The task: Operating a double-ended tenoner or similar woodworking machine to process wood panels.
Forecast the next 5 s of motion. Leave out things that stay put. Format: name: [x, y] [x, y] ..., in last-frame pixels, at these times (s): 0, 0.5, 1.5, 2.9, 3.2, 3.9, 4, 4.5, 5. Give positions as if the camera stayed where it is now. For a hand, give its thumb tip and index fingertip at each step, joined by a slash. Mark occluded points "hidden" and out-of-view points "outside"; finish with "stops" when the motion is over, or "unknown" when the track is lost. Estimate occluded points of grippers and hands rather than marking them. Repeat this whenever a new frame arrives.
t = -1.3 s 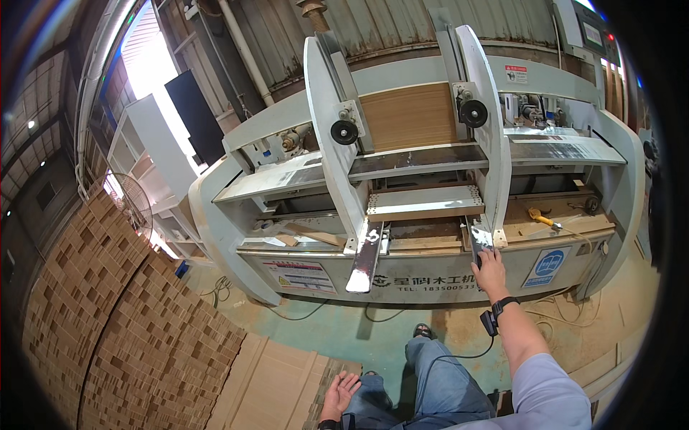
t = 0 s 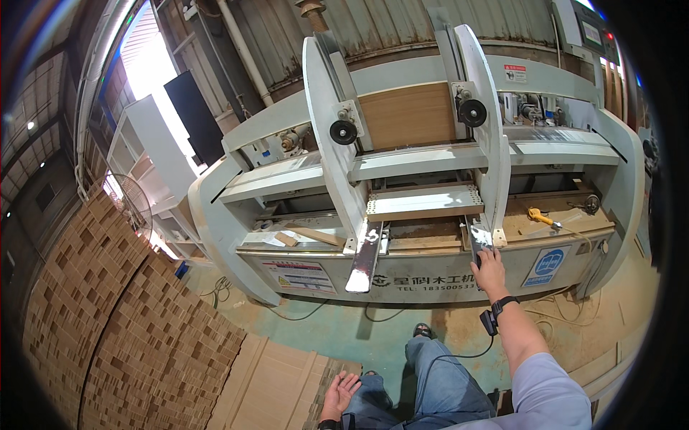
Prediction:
bundle of light brown wood slats: hidden hidden hidden hidden hidden hidden [606, 378] [606, 378] [618, 361]
left hand: [336, 377]/[346, 374] [336, 377]/[345, 374] [336, 377]/[346, 375] [349, 382]/[356, 381] [353, 384]/[357, 385] [364, 367]/[368, 366] [371, 359]/[375, 360] [545, 366]/[541, 367] [557, 394]/[552, 397]

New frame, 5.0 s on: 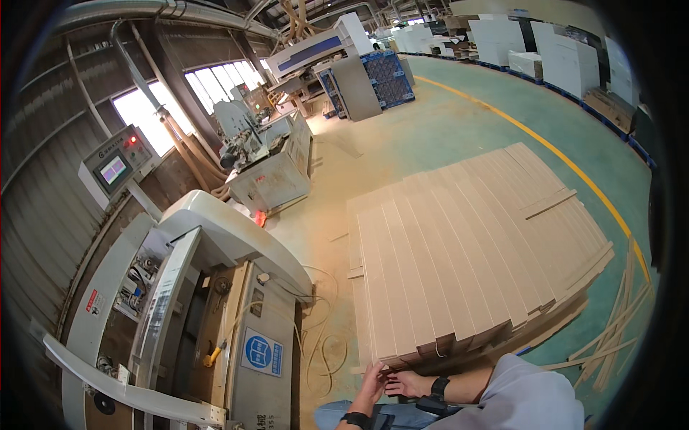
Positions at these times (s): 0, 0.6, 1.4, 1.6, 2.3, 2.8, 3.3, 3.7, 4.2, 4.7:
bundle of light brown wood slats: [361, 288] [339, 412] outside hidden hidden hidden hidden hidden hidden hidden
bundle of light brown wood slats: hidden hidden hidden hidden hidden hidden hidden [367, 290] [386, 296] [379, 287]
left hand: [379, 362]/[385, 361] outside unknown
right hand: [389, 374]/[384, 376] [360, 386]/[349, 396] [122, 419]/[123, 418] [71, 392]/[74, 391] unknown

